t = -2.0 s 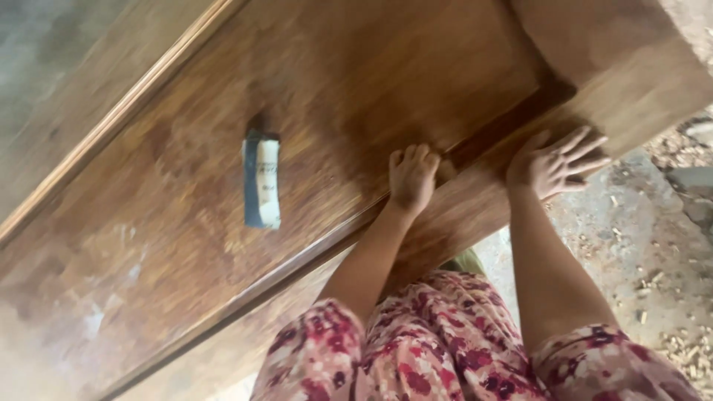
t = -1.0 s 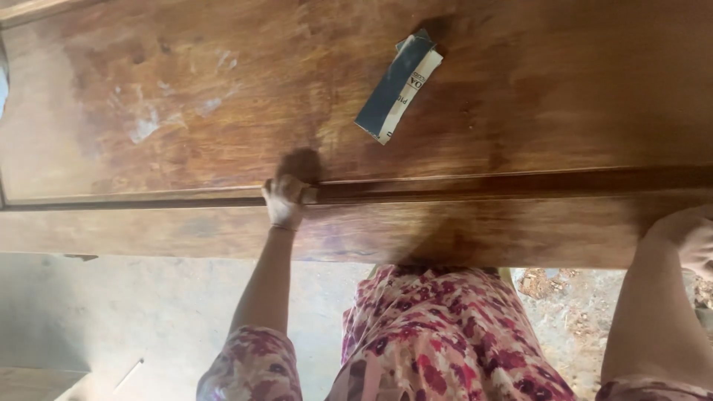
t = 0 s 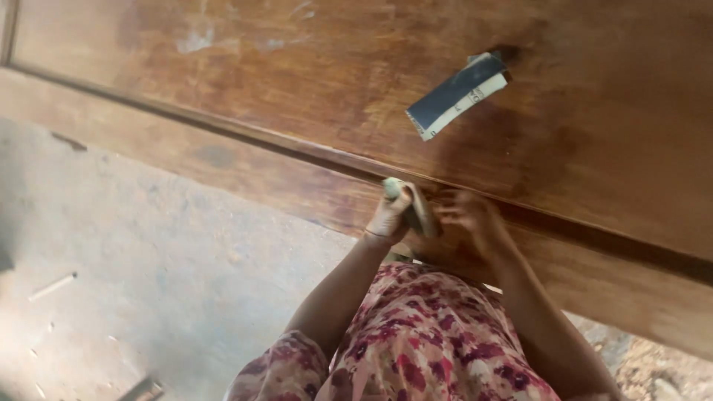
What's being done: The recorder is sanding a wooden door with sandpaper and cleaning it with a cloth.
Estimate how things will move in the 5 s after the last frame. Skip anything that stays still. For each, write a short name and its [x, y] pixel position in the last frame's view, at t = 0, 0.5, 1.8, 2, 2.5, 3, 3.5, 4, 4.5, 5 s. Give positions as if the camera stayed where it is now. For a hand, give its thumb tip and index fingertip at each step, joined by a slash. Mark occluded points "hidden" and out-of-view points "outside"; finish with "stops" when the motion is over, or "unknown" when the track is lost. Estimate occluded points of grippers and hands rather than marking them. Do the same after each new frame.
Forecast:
small folded brown sandpaper: [412, 206] [432, 207] [460, 178] [464, 181] [458, 194] [457, 191] [394, 170] [326, 148] [338, 150] [304, 156]
left hand: [403, 189]/[408, 184] [411, 193]/[395, 176] [313, 210]/[301, 220] [297, 203]/[305, 210] [279, 198]/[298, 204] [281, 198]/[299, 205] [284, 199]/[299, 207] [282, 197]/[297, 205] [288, 198]/[302, 204] [305, 216]/[313, 218]
right hand: [465, 195]/[453, 199] [446, 206]/[446, 197] [456, 184]/[467, 170] [457, 186]/[468, 178] [465, 188]/[459, 183] [464, 185]/[455, 179] [404, 168]/[391, 161] [337, 148]/[328, 142] [348, 149]/[337, 143] [313, 154]/[303, 148]

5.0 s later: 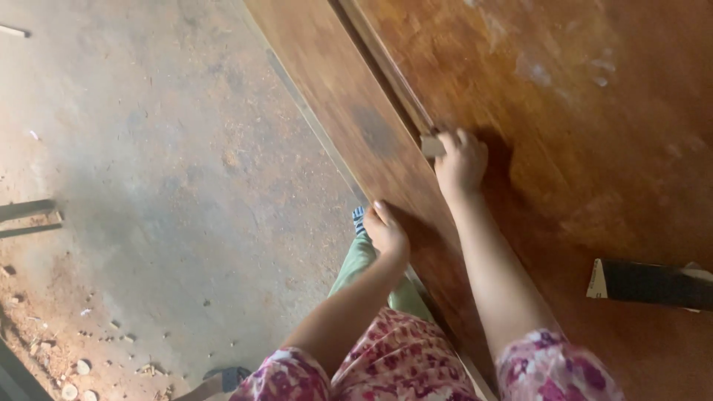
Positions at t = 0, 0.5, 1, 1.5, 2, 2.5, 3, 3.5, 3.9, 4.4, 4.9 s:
small folded brown sandpaper: [433, 145] [430, 160] [391, 95] [408, 118] [350, 21] [444, 168] [452, 186] [342, 30] [450, 197] [381, 101] [363, 80]
left hand: [376, 197]/[374, 199] [318, 114]/[321, 126] [325, 129]/[330, 137] [328, 128]/[333, 135] [327, 133]/[331, 140] [324, 126]/[329, 133] [317, 120]/[324, 128] [318, 136]/[323, 145] [319, 126]/[325, 135] [321, 139]/[327, 146] [332, 173]/[331, 173]
right hand: [444, 150]/[443, 137] [440, 161]/[437, 150] [404, 104]/[400, 91] [416, 121]/[412, 108] [362, 26]/[359, 21] [443, 179]/[451, 160] [459, 190]/[462, 180] [354, 40]/[355, 30] [451, 200]/[451, 187] [390, 110]/[389, 94] [382, 84]/[373, 74]

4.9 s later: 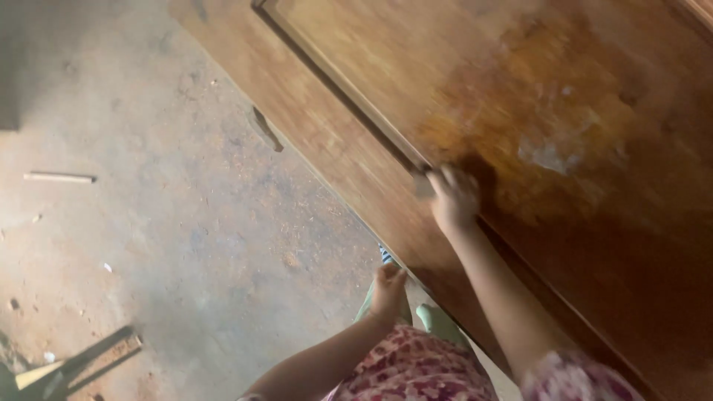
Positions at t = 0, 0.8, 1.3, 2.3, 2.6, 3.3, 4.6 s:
small folded brown sandpaper: [424, 183] [413, 199] [480, 261] [503, 284] [510, 282] [525, 289] [528, 296]
left hand: [404, 269]/[399, 265] [433, 287]/[427, 250] [464, 292]/[468, 262] [498, 272]/[511, 242] [502, 257]/[505, 252] [512, 261]/[514, 260] [521, 299]/[515, 287]
right hand: [443, 183]/[435, 177] [428, 197]/[421, 192] [492, 264]/[488, 252] [510, 280]/[525, 264] [518, 287]/[530, 270] [549, 293]/[555, 274] [538, 306]/[538, 295]

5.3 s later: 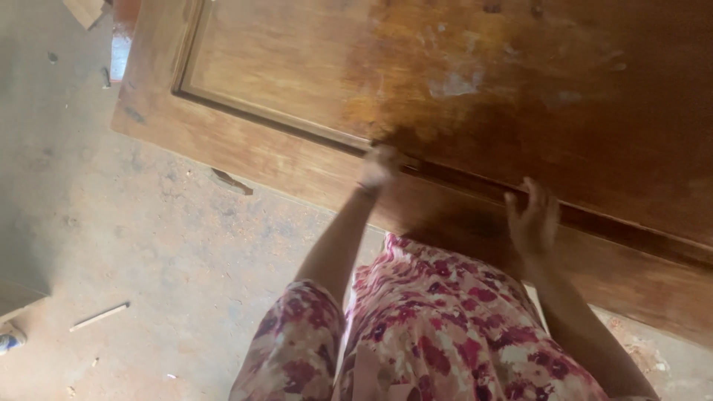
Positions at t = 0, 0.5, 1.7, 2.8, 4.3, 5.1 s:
small folded brown sandpaper: [396, 162] [424, 167] [361, 159] [405, 180] [416, 189] [494, 249]
left hand: [390, 156]/[395, 148] [430, 171]/[433, 169] [355, 147]/[364, 149] [410, 181]/[413, 181] [415, 192]/[419, 185] [484, 247]/[488, 249]
right hand: [508, 196]/[526, 180] [535, 221]/[557, 211] [536, 235]/[553, 228] [515, 238]/[534, 230] [562, 325]/[579, 348] [561, 325]/[576, 348]

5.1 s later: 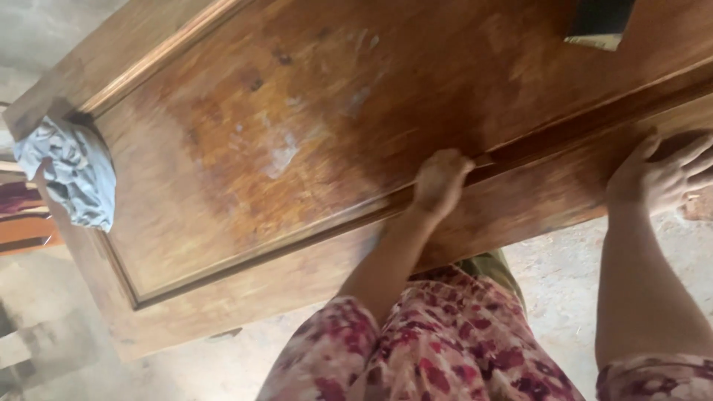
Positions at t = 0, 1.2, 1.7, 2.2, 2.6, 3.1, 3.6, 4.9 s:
small folded brown sandpaper: [468, 164] [326, 224] [448, 185] [286, 241] [454, 180] [364, 221] [537, 145] [472, 189]
left hand: [458, 172]/[463, 169] [326, 225]/[332, 223] [437, 190]/[442, 188] [283, 244]/[280, 233] [444, 186]/[446, 186] [364, 223]/[364, 224] [528, 149]/[525, 154] [475, 191]/[476, 189]
right hand: [654, 142]/outside [667, 133]/[685, 161] [633, 141]/[689, 149] [657, 147]/[693, 165] [651, 143]/[708, 148] [630, 157]/[693, 150] [611, 150]/[676, 147] [628, 155]/[688, 154]

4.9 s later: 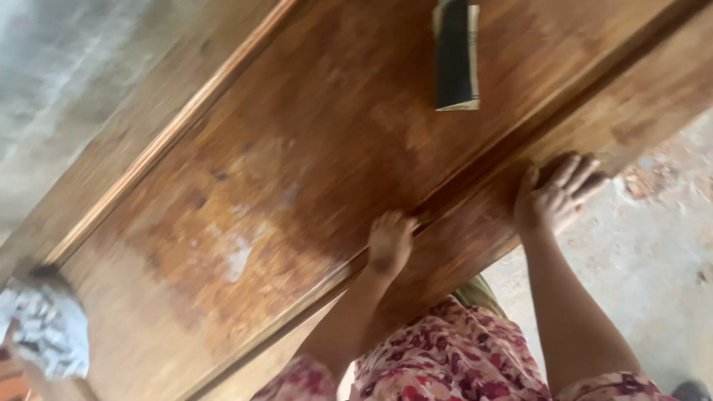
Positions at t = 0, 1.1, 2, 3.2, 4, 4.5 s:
small folded brown sandpaper: [410, 223] [381, 241] [302, 270] [252, 299] [254, 314] [228, 329]
left hand: [413, 224]/[413, 221] [350, 272]/[328, 253] [244, 346]/[240, 358] [241, 347]/[234, 360] [255, 339]/[242, 348] [239, 332]/[225, 323]
right hand: [533, 164]/[584, 152] [375, 254]/[378, 236] [309, 276]/[282, 272] [261, 318]/[248, 310] [268, 329]/[248, 323] [366, 227]/[363, 206]

